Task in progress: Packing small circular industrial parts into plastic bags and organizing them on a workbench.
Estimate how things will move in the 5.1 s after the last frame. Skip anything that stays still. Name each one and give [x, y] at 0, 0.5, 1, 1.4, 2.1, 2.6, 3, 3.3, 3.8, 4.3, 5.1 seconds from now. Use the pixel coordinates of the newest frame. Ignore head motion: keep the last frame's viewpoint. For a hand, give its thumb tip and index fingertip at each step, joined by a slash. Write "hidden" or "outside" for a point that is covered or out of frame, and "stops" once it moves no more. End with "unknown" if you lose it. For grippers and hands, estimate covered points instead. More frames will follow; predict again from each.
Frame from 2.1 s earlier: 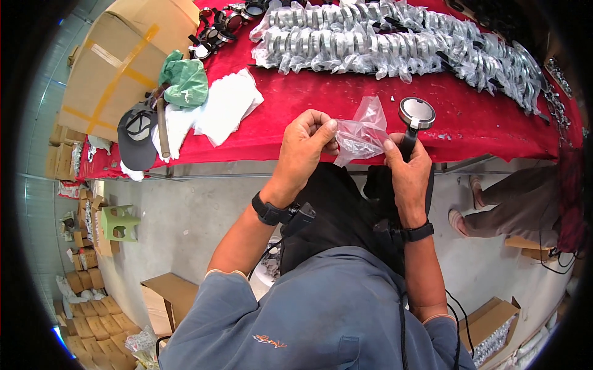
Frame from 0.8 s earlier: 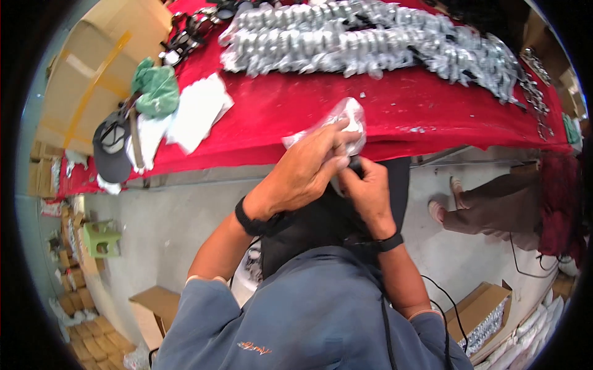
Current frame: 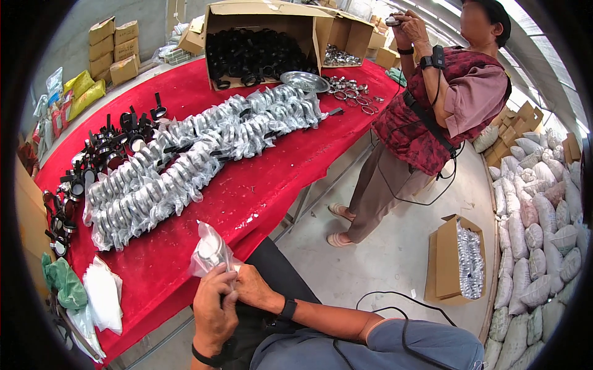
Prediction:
round metal part with black handle: [210, 248] [193, 246] [115, 256] [63, 231] [101, 237] stops
clear plastic bag: [210, 252] [200, 254] [122, 261] [64, 234] [102, 239] stops
round metal part with black handle: hidden hidden hidden hidden hidden [62, 224] [46, 208] [114, 259] [177, 310] [205, 311] [202, 296]
clear plastic bag: hidden hidden hidden hidden hidden hidden hidden hidden hidden [100, 289] [74, 273]
left hand: [235, 292]/[229, 289] [215, 282]/[198, 272] [149, 273]/[138, 266] [78, 253]/[72, 248] [103, 252]/[106, 246] [73, 230]/[71, 224] [46, 219]/[46, 225] [97, 262]/[119, 266] [161, 306]/[173, 318] [108, 295]/[101, 296] [73, 287]/[70, 288]
right hand: [221, 283]/[222, 278] [213, 285]/[211, 280] [191, 281]/[182, 265] [189, 241]/[188, 237] [189, 241]/[190, 238] [189, 243]/[192, 242] [180, 244]/[183, 241] [180, 211]/[173, 229] [219, 323]/[201, 295] [232, 324]/[234, 329] [249, 326]/[236, 331]

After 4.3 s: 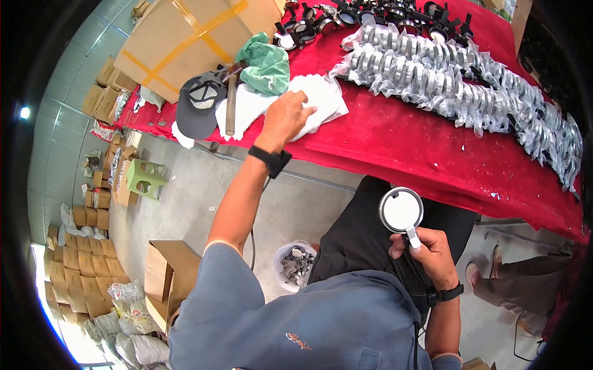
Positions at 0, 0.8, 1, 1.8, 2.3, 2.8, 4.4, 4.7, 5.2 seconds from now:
round metal part with black handle: [401, 210] [426, 202] [436, 194] [471, 131] [462, 153] [496, 187] [424, 157] [336, 28] [359, 34]
clear plastic bag: [310, 97] [295, 66] [259, 48] [423, 150] [429, 174] [446, 180] [424, 176] [338, 37] [359, 35]
left hand: [314, 108]/[304, 103] [281, 73]/[276, 72] [241, 50]/[238, 50] [402, 153]/[398, 151] [425, 168]/[420, 170] [416, 156]/[410, 159] [415, 202]/[401, 191] [344, 63]/[333, 57] [346, 43]/[347, 41]
right hand: [410, 244]/[397, 245] [424, 263]/[408, 253] [425, 248]/[409, 241] [428, 153]/[425, 150] [422, 182]/[423, 183] [482, 211]/[469, 220] [395, 202]/[402, 182] [436, 159]/[442, 147] [435, 162]/[436, 156]

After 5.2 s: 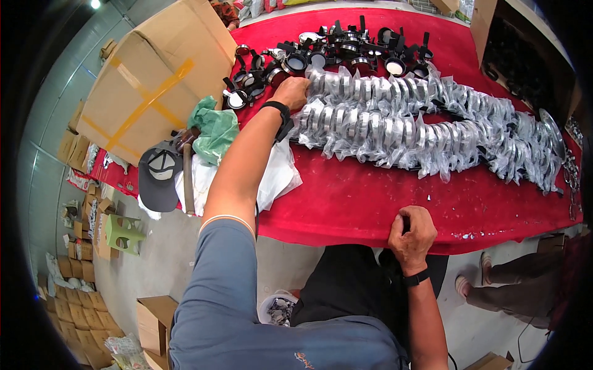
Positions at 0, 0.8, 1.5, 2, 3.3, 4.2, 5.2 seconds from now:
round metal part with black handle: hidden [277, 74] [319, 191] [333, 285] [416, 208] [460, 234] [396, 250]
clear plastic bag: hidden hidden hidden [265, 186] [325, 217] [393, 245] [398, 242]
left hand: [303, 92]/[303, 89] [281, 82]/[273, 79] [305, 174]/[313, 183] [339, 275]/[347, 267] [345, 211]/[340, 208] [392, 228]/[387, 225] [404, 255]/[412, 248]
right hand: [403, 217]/[404, 213] [403, 219]/[405, 214] [369, 244]/[388, 209] [344, 318]/[333, 310] [371, 269]/[379, 243] [425, 266]/[430, 264] [388, 278]/[396, 277]

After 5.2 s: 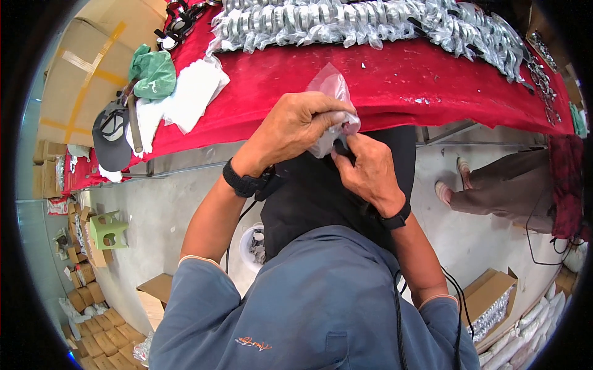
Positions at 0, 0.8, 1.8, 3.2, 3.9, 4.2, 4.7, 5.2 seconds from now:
round metal part with black handle: [337, 120] [288, 140] [305, 54] [207, 19] stops
clear plastic bag: [331, 104] [316, 151] [306, 65] [206, 22] [203, 22] stops
left hand: [339, 113]/[349, 106] [328, 181]/[322, 143] [301, 91]/[294, 76] [217, 40]/[222, 24] [243, 43]/[251, 17] [250, 52]/[256, 29] [268, 46]/[271, 25] [295, 44]/[297, 21]
right hand: [338, 155]/[347, 152] [303, 180]/[301, 161] [324, 83]/[324, 77] [387, 169]/[387, 174] [386, 209]/[382, 210] [385, 213]/[380, 216] [378, 223]/[373, 228] [375, 227]/[371, 232]

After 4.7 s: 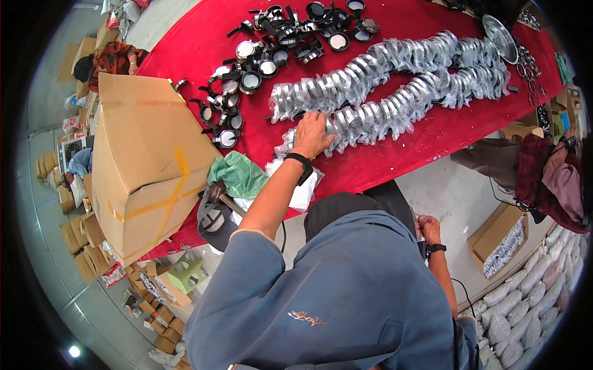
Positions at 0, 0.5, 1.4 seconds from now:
left hand: [333, 137]/[325, 114] [352, 131]/[345, 107] [358, 132]/[351, 112]
right hand: [420, 216]/[417, 218] [418, 218]/[416, 220] [415, 195]/[415, 193]

